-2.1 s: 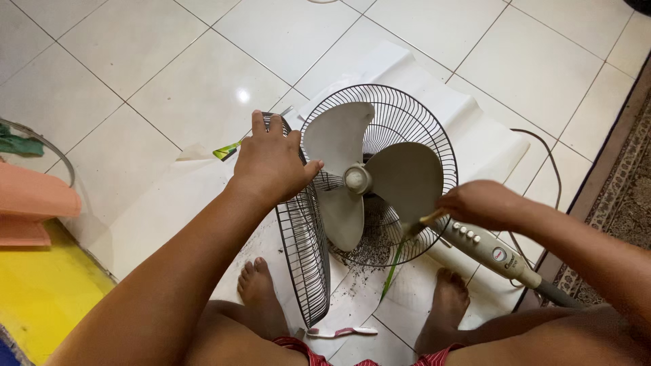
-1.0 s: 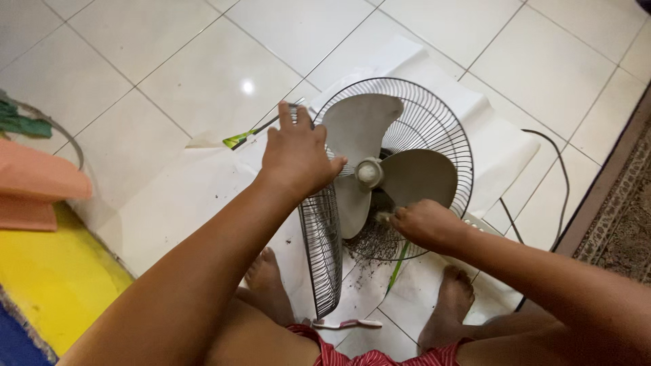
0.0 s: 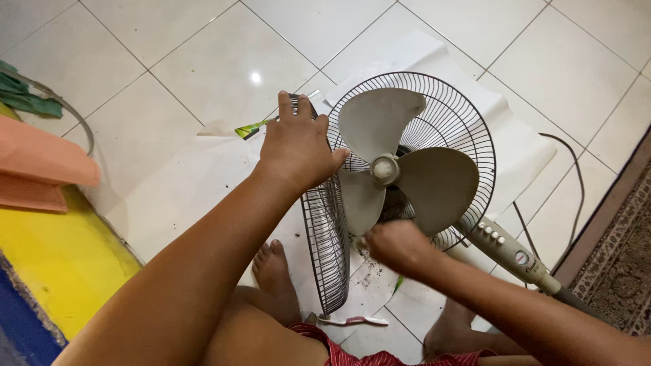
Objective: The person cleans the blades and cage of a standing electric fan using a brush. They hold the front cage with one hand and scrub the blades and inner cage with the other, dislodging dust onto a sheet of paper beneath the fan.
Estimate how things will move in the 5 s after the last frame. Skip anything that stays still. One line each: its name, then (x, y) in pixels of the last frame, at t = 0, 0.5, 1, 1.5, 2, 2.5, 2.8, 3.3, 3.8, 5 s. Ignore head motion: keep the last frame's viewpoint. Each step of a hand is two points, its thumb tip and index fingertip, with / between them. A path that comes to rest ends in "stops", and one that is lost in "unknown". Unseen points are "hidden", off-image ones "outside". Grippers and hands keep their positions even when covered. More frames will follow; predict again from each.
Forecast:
wooden-handled paintbrush: (363, 242) (364, 221) (358, 216) (365, 209) (386, 218) (386, 157) (379, 166) (371, 182) (378, 158) (416, 97)
right hand: (369, 248)/(382, 248) (380, 232)/(376, 224) (381, 231)/(372, 217) (382, 225)/(375, 210) (403, 219)/(393, 218) (400, 160)/(397, 159) (390, 169)/(397, 175) (384, 184)/(380, 180) (391, 170)/(395, 168) (431, 104)/(434, 107)

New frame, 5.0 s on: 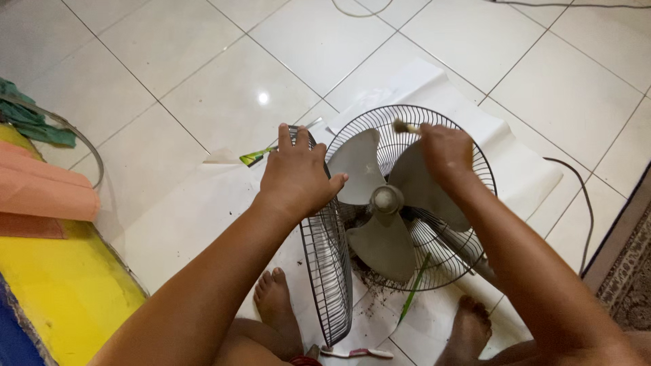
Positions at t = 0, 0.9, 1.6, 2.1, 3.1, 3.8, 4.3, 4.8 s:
black wire front fan cage: (323, 236) (322, 234) (324, 237) (326, 238) (324, 236) (324, 237) (334, 238) (343, 235)
wooden-handled paintbrush: (412, 128) (435, 120) (444, 125) (481, 145) (482, 241) (472, 244) (457, 262) (497, 197)
grey three-blade fan propeller: (386, 199) (386, 199) (386, 199) (386, 199) (386, 199) (386, 199) (386, 199) (409, 193)
left hand: (344, 177)/(315, 150) (339, 178)/(313, 150) (341, 178)/(315, 152) (345, 180)/(320, 150) (346, 181)/(321, 149) (350, 185)/(326, 153) (363, 185)/(339, 152) (373, 189)/(358, 149)
right hand: (427, 135)/(430, 138) (445, 118)/(451, 129) (463, 124)/(465, 139) (494, 145)/(502, 162) (493, 264)/(493, 248) (487, 262)/(486, 249) (478, 263)/(479, 266) (504, 199)/(518, 202)

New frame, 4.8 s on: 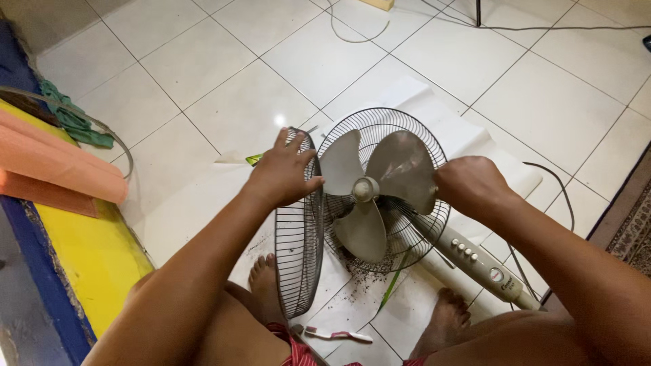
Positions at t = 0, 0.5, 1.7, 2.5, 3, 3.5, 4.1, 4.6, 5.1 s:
black wire front fan cage: (299, 222) (300, 227) (302, 228) (301, 229) (292, 229) (293, 234) (291, 233) (281, 234) (283, 226)
wooden-handled paintbrush: (434, 189) (428, 216) (445, 127) (365, 116) (331, 127) (356, 126) (361, 128) (351, 146) (347, 163)
left hand: (322, 182)/(312, 150) (314, 182)/(300, 151) (322, 182)/(306, 153) (318, 195)/(299, 155) (316, 198)/(296, 155) (315, 198)/(295, 157) (307, 196)/(288, 154) (287, 193)/(270, 152) (282, 172)/(264, 140)
right hand: (439, 191)/(452, 193) (430, 218)/(445, 211) (458, 123)/(456, 123) (377, 121)/(380, 120) (338, 126)/(343, 128) (364, 121)/(369, 126) (369, 123)/(376, 125) (361, 145)/(355, 136) (348, 160)/(363, 151)

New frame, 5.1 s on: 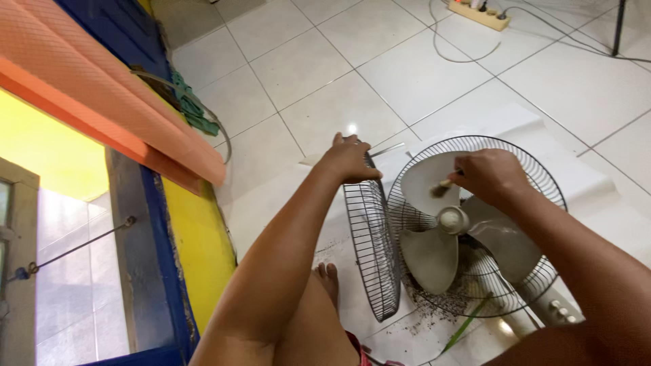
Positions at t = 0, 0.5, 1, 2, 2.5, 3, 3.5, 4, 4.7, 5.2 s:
wooden-handled paintbrush: (448, 183) (477, 180) (494, 189) (465, 194) (446, 219) (427, 235) (419, 229) (431, 208) (416, 228) (418, 226)
left hand: (380, 179)/(368, 145) (389, 191)/(382, 155) (393, 192)/(388, 156) (393, 189)/(384, 153) (394, 189)/(383, 152) (391, 188)/(381, 153) (387, 189)/(380, 152) (366, 185)/(362, 146) (365, 177)/(363, 146) (368, 178)/(365, 148)
right hand: (450, 181)/(468, 175) (479, 167)/(496, 166) (497, 182)/(498, 179) (466, 189)/(468, 187) (445, 214)/(445, 212) (427, 240)/(434, 236) (419, 225)/(429, 229) (456, 194)/(448, 200) (434, 216)/(427, 221) (437, 214)/(429, 219)

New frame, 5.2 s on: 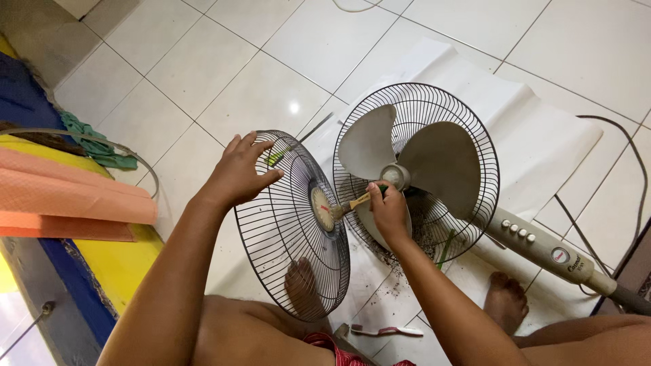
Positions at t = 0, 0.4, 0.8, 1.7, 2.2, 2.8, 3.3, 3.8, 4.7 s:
black wire front fan cage: (293, 225) (296, 224) (296, 224) (297, 223) (299, 223) (301, 223) (302, 222) (304, 223) (314, 222)
wooden-handled paintbrush: (358, 201) (357, 199) (349, 181) (353, 178) (351, 170) (351, 165) (356, 166) (357, 170) (357, 176)
left hand: (283, 175)/(271, 142) (290, 173)/(278, 144) (290, 174)/(280, 145) (289, 162)/(277, 141) (292, 162)/(278, 141) (297, 165)/(282, 142) (298, 164)/(286, 141) (299, 162)/(284, 139) (301, 145)/(276, 140)
right hand: (371, 183)/(368, 190) (369, 179)/(366, 187) (368, 167)/(361, 173) (375, 164)/(366, 171) (376, 160)/(365, 167) (379, 160)/(375, 181) (382, 162)/(378, 185) (383, 163)/(380, 186) (378, 161)/(381, 189)

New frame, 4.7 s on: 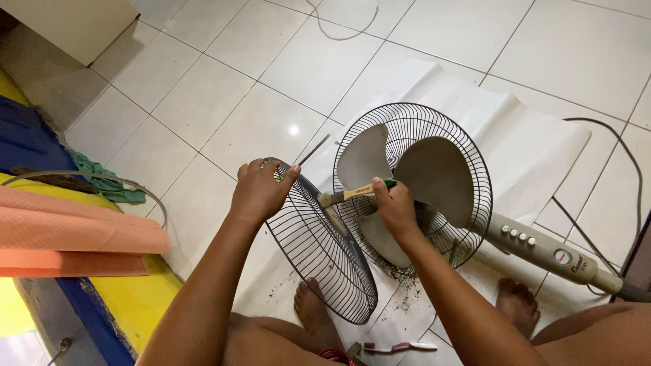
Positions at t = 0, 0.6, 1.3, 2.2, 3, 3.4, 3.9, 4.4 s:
black wire front fan cage: (318, 241) (312, 245) (304, 241) (304, 242) (317, 241) (312, 241) stops
wooden-handled paintbrush: (356, 193) (365, 207) (361, 199) (355, 202) (358, 191) (359, 196) (366, 191) (372, 194)
left hand: (299, 168)/(276, 165) (299, 183)/(282, 163) (292, 187)/(282, 163) (296, 188)/(287, 164) (306, 170)/(285, 151) (302, 175)/(287, 157) (301, 175)/(289, 161) (307, 177)/(295, 162)
right hand: (375, 177)/(381, 203) (382, 190)/(389, 215) (379, 182)/(384, 202) (378, 184)/(384, 200) (383, 173)/(387, 198) (374, 177)/(384, 203) (384, 173)/(389, 197) (391, 177)/(389, 197)

